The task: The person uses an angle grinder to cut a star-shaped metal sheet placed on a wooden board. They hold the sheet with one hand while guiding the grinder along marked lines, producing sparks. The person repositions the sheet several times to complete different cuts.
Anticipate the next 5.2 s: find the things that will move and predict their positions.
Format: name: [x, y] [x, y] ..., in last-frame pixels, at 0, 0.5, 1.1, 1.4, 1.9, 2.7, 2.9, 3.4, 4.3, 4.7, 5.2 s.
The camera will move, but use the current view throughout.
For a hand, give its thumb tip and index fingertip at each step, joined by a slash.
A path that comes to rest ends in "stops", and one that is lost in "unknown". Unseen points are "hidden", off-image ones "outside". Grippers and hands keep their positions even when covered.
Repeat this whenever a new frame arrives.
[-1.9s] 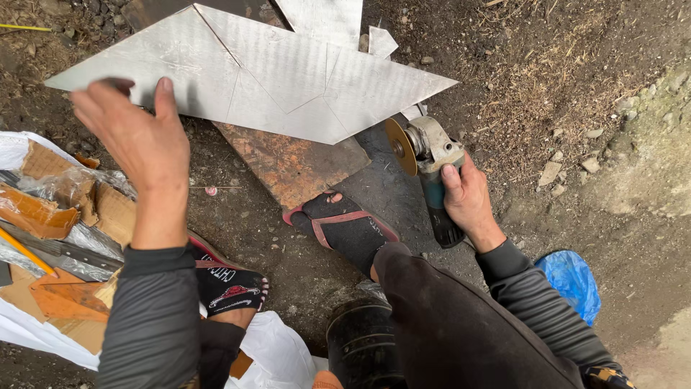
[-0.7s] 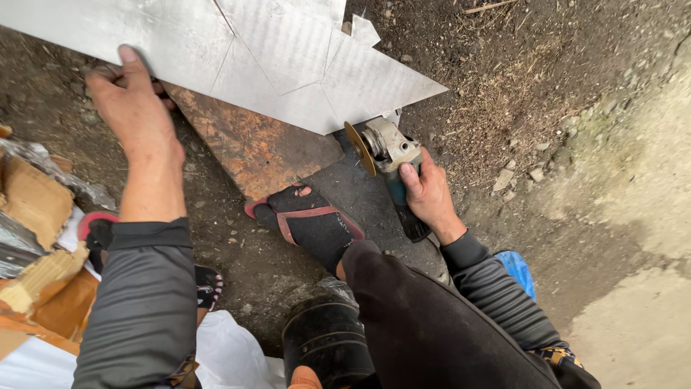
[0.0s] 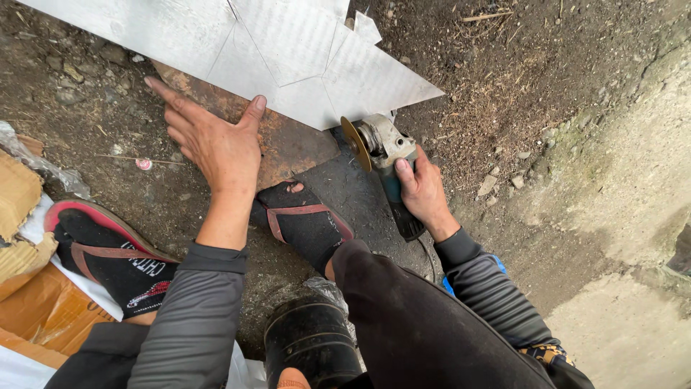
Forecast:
angle grinder: [391, 169] [392, 168] [393, 167] [393, 167] [395, 165] [394, 161] [395, 161] [395, 161] [396, 147] [393, 144] [392, 140]
long pointed metal sheet: [242, 36] [243, 33] [246, 38] [244, 41] [245, 33] [247, 37] [248, 38] [249, 39] [236, 25] stops
left hand: [265, 106]/[144, 83] [265, 106]/[222, 68] [285, 109]/[253, 77] [286, 109]/[254, 78] [287, 109]/[253, 75] [288, 107]/[255, 71] [286, 109]/[255, 76] [288, 108]/[259, 81] [289, 101]/[258, 69] stops
right hand: [398, 159]/[401, 145] [400, 158]/[402, 146] [400, 158]/[402, 145] [400, 157]/[404, 143] [401, 155]/[405, 140] [401, 154]/[406, 139] [403, 152]/[406, 142] [403, 153]/[404, 141] [400, 143]/[404, 134] [402, 141]/[408, 131] [402, 137]/[405, 130]

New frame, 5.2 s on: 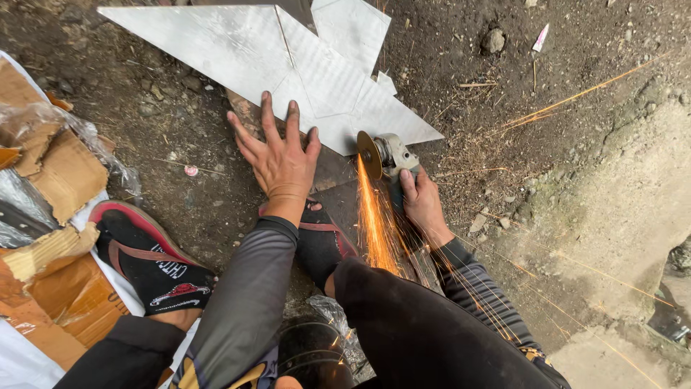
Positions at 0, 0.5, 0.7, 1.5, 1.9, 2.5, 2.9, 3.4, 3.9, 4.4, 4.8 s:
left hand: [312, 132]/[295, 105] [313, 133]/[294, 105] [320, 138]/[294, 105] stops
right hand: [404, 171]/[405, 168] [404, 172]/[407, 168] [405, 170]/[408, 165] [407, 168]/[410, 167] [407, 166]/[411, 161] [407, 163]/[408, 158] [406, 163]/[407, 159] [405, 163]/[406, 158] [403, 164]/[408, 163] [402, 159]/[404, 154] [401, 158]/[403, 152]

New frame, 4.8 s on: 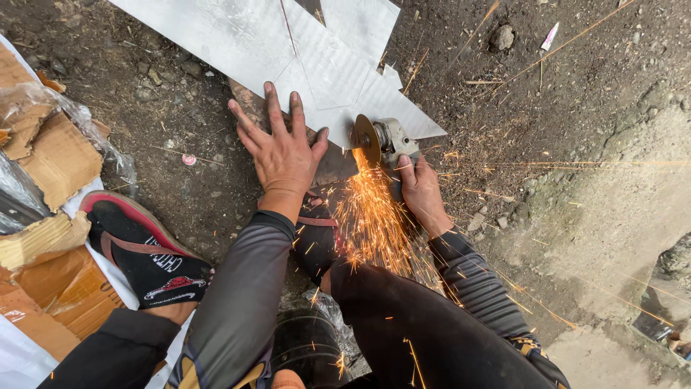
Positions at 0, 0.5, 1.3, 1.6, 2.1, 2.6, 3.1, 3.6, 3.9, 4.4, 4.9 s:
angle grinder: [393, 162] [392, 159] [391, 154] [391, 153] [391, 152] [390, 151] [390, 149] [399, 157] [420, 174] [468, 219] [441, 202]
long pointed metal sheet: [285, 59] [285, 58] [284, 55] [284, 56] [285, 56] [285, 56] [284, 56] [285, 54] [284, 51] [324, 43] [278, 78]
left hand: [324, 131]/[295, 94] [324, 132]/[293, 94] [322, 131]/[293, 91] [322, 129]/[292, 90] [322, 130]/[292, 91] [322, 129]/[292, 91] [322, 129]/[292, 91] [321, 129]/[293, 90] [318, 127]/[290, 88] [274, 77]/[229, 59] [187, 64]/[183, 54]
right hand: [403, 157]/[405, 151] [401, 154]/[404, 153] [401, 150]/[404, 153] [399, 147]/[404, 150] [399, 147]/[402, 153] [398, 145]/[400, 145] [397, 143]/[399, 142] [416, 149]/[408, 153] [448, 170]/[418, 173] [492, 215]/[465, 218] [470, 205]/[447, 206]

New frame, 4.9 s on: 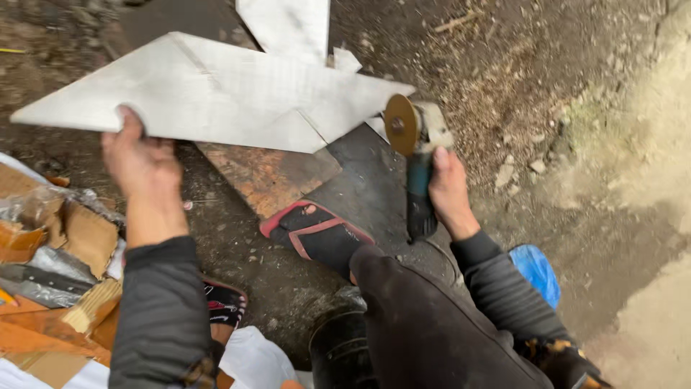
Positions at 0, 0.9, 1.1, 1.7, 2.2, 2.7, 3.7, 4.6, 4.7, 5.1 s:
angle grinder: [420, 157] [360, 113] [357, 111] [358, 106] [357, 105] [374, 107] [409, 137] [389, 148] [384, 150] [376, 149]
long pointed metal sheet: [214, 95] [140, 175] [139, 174] [140, 171] [139, 173] [168, 165] [285, 105] [312, 59] stops
left hand: [132, 115]/[131, 107] [57, 230]/[59, 233] [58, 228]/[56, 232] [50, 225]/[54, 229] [49, 229]/[57, 233] [88, 216]/[90, 217] [216, 163]/[150, 138] [270, 138]/[194, 115] [270, 139]/[192, 114] [272, 148]/[201, 128]
right hand: [447, 151]/[432, 158] [369, 100]/[373, 93] [364, 99]/[370, 91] [365, 94]/[370, 89] [362, 94]/[367, 90] [384, 89]/[385, 94] [426, 130]/[417, 120] [400, 140]/[399, 130] [396, 141]/[397, 129] [386, 140]/[388, 132]

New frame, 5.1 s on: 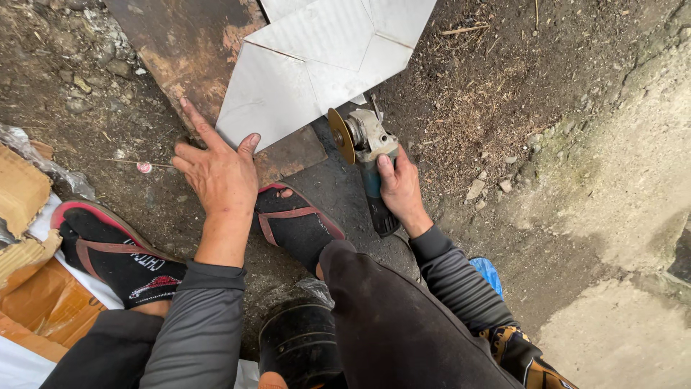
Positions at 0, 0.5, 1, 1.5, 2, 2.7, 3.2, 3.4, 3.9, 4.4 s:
angle grinder: [369, 161] [365, 159] [366, 159] [368, 157] [367, 156] [369, 153] [361, 129] [357, 114] [360, 107] [361, 119]
long pointed metal sheet: [321, 58] [314, 62] [312, 65] [313, 64] [312, 66] [313, 63] [307, 26] [307, 12] [319, 14] [318, 21]
left hand: [258, 140]/[178, 104] [262, 150]/[184, 115] [261, 150]/[183, 113] [263, 148]/[184, 112] [263, 149]/[184, 114] [264, 148]/[186, 115] [246, 128]/[160, 88] [242, 117]/[158, 78] [252, 110]/[168, 67] [250, 116]/[174, 72]
right hand: [382, 155]/[383, 144] [375, 153]/[380, 142] [375, 152]/[381, 140] [378, 150]/[383, 138] [377, 150]/[383, 137] [379, 146]/[383, 132] [368, 123]/[373, 109] [367, 113]/[374, 105] [370, 103]/[387, 94] [369, 118]/[377, 113]

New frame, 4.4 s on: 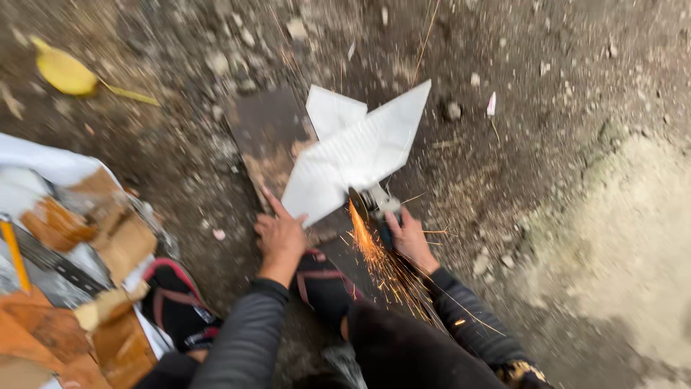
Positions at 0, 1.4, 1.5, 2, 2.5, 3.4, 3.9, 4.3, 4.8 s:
angle grinder: [383, 218] [381, 211] [381, 211] [382, 207] [381, 209] [379, 205] [378, 204] stops
right hand: [390, 216]/[394, 214] [388, 206]/[392, 204] [387, 204]/[391, 202] [386, 200]/[391, 201] [387, 202]/[391, 203] [384, 198]/[387, 195] [384, 198]/[387, 196] [383, 197]/[385, 199] [381, 195]/[384, 193]

